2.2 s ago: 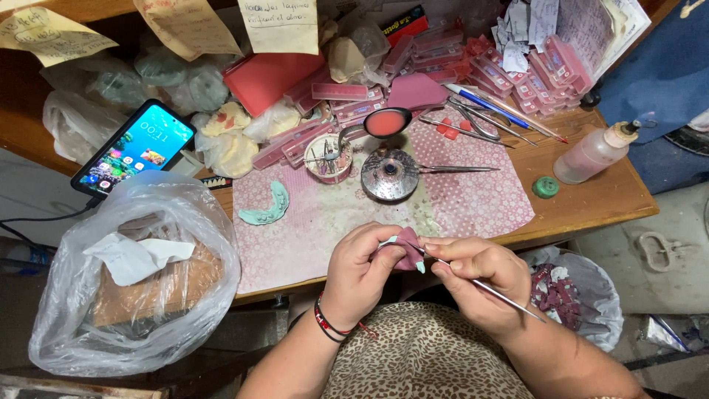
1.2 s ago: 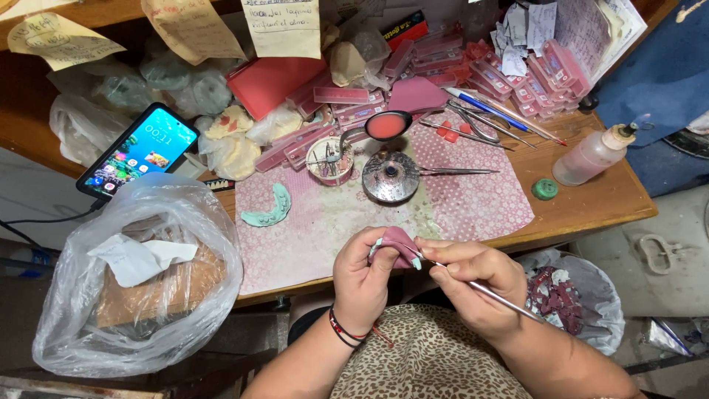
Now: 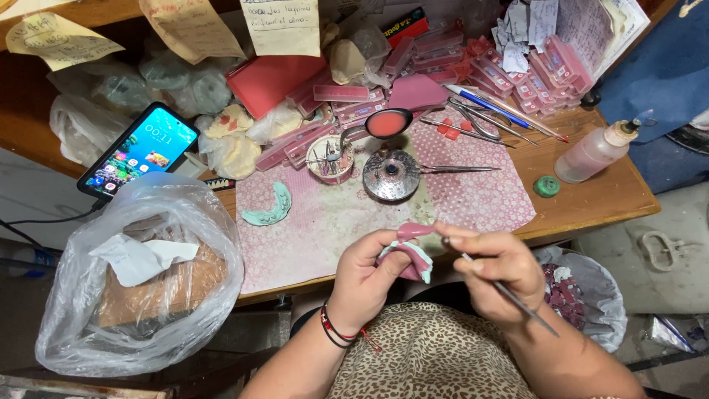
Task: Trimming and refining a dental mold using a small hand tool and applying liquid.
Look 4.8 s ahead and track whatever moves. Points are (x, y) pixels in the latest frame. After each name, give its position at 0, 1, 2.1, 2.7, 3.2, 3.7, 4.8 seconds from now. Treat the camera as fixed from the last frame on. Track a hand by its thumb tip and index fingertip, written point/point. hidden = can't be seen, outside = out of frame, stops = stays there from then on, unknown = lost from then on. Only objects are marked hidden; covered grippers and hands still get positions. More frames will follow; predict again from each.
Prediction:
green dental mold with pink wax plate: (408, 260) (408, 259) (380, 255) (380, 257) (379, 261) (381, 262) (393, 231)
metal scalpel: (503, 289) (628, 289) (494, 263) (479, 264) (479, 260) (485, 263) (600, 185)
left hand: (407, 254)/(418, 239) (416, 252)/(423, 240) (397, 250)/(394, 223) (398, 253)/(395, 226) (399, 258)/(397, 232) (400, 261)/(397, 237) (397, 239)/(389, 219)
right hand: (460, 266)/(467, 272) (587, 264)/(618, 271) (446, 277)/(446, 265) (424, 283)/(442, 274) (419, 284)/(440, 275) (423, 282)/(439, 278) (563, 165)/(608, 166)

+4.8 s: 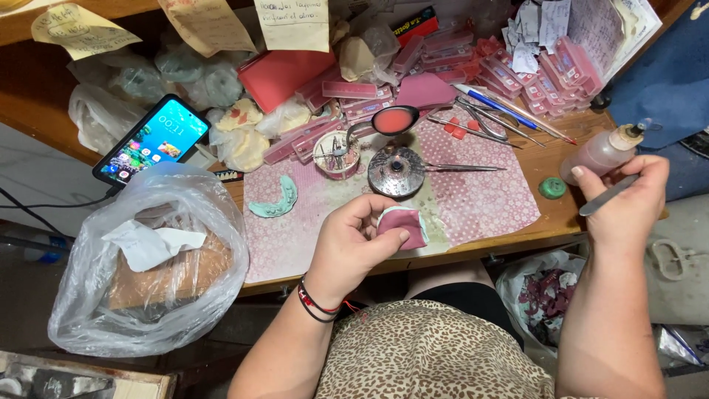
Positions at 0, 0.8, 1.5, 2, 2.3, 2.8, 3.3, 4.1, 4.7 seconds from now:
green dental mold with pink wax plate: (402, 227) (408, 214) (406, 212) (422, 237) (420, 241) (418, 239) (409, 240) (411, 243) (413, 249)
metal scalpel: (616, 190) (494, 260) (502, 262) (640, 192) (643, 201) (500, 278) (474, 284) (481, 278) (480, 278)
translucent pink squeeze bottle with nozzle: (599, 156) (462, 229) (472, 231) (621, 159) (613, 157) stops
left hand: (406, 234)/(399, 215) (416, 228)/(402, 199) (411, 230)/(396, 203) (420, 240)/(420, 216) (422, 240)/(412, 229) (428, 239)/(413, 231) (409, 239)/(410, 233) (424, 246)/(414, 235) (420, 243)/(411, 236)
right hand: (578, 169)/(625, 170) (446, 246)/(491, 250) (463, 242)/(501, 255) (597, 170)/(655, 174) (607, 170)/(658, 176) (459, 257)/(462, 245) (434, 267)/(448, 267) (442, 262)/(460, 265) (441, 262)/(460, 265)

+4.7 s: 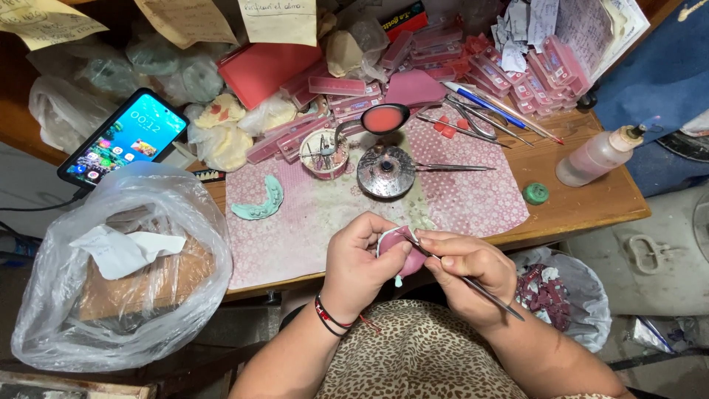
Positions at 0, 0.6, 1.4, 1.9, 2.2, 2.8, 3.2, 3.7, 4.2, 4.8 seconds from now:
green dental mold with pink wax plate: (400, 250) (399, 252) (400, 250) (411, 250) (408, 251) (396, 216) (396, 218) (399, 218) (399, 218) (409, 237)
metal scalpel: (468, 280) (469, 280) (474, 271) (622, 295) (647, 270) (556, 249) (493, 266) (488, 270) (496, 267) (597, 189)
translucent pink squeeze bottle with nozzle: (596, 156) (596, 156) (596, 156) (596, 156) (596, 156) (540, 197) (459, 232) (449, 235) (461, 230) (580, 156)
left hand: (407, 245)/(398, 238) (403, 245)/(398, 235) (417, 247)/(411, 241) (413, 248)/(403, 237) (413, 243)/(411, 236) (389, 239)/(388, 197) (385, 239)/(387, 198) (394, 240)/(397, 201) (393, 241)/(395, 201) (392, 240)/(402, 222)
right hand: (429, 265)/(447, 268) (423, 262)/(439, 270) (422, 245)/(454, 255) (604, 273)/(624, 275) (630, 212)/(660, 237) (514, 220)/(568, 217) (443, 251)/(494, 252) (439, 250)/(486, 261) (458, 244)/(498, 257) (556, 167)/(608, 168)

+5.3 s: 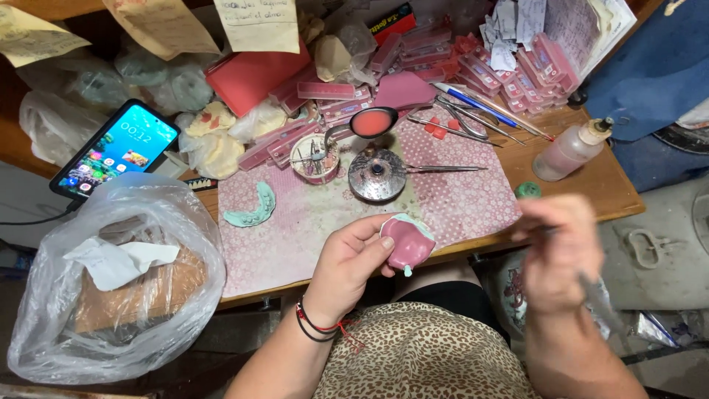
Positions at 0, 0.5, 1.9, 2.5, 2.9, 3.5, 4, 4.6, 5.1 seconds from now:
green dental mold with pink wax plate: (408, 241) (406, 243) (399, 246) (395, 243) (391, 243) (390, 246) (392, 247) (384, 240) (384, 245)
metal scalpel: (585, 284) (481, 274) (466, 281) (463, 285) (458, 286) (459, 289) (464, 289) (482, 280) (474, 295)
left hand: (393, 242)/(404, 223) (397, 247)/(406, 216) (394, 248)/(398, 221) (389, 242)/(397, 215) (394, 242)/(393, 217) (393, 241)/(394, 222) (397, 242)/(394, 229) (383, 231)/(379, 216) (385, 237)/(376, 224)
right hand: (565, 234)/(525, 211) (428, 249)/(438, 240) (423, 256)/(445, 269) (416, 257)/(434, 270) (415, 257)/(431, 271) (414, 262)/(430, 276) (420, 269)/(447, 282) (425, 265)/(442, 269) (433, 280)/(450, 281)

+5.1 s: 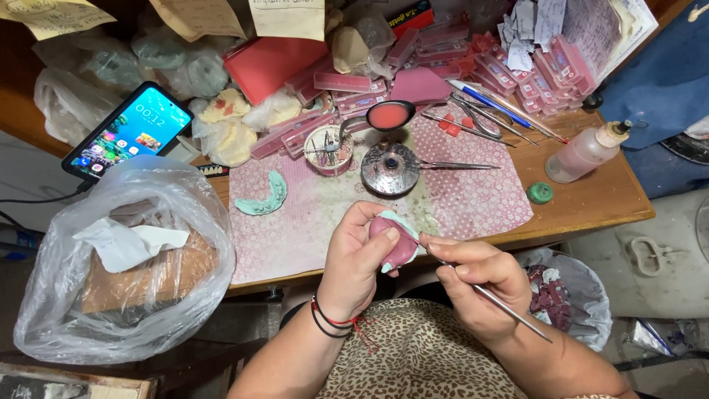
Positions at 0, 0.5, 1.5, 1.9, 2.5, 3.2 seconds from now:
green dental mold with pink wax plate: (394, 239) (388, 237) (400, 239) (401, 238) (391, 235) (404, 254)
metal scalpel: (485, 292) (479, 289) (482, 276) (465, 281) (646, 286) (475, 285)
left hand: (395, 232)/(387, 219) (391, 229)/(381, 216) (409, 239)/(393, 217) (413, 241)/(396, 226) (392, 233)/(384, 216) (402, 256)/(413, 238)
right hand: (444, 275)/(462, 277) (436, 269)/(454, 272) (432, 247)/(453, 250) (426, 239)/(449, 266) (593, 239)/(644, 244) (420, 265)/(458, 271)

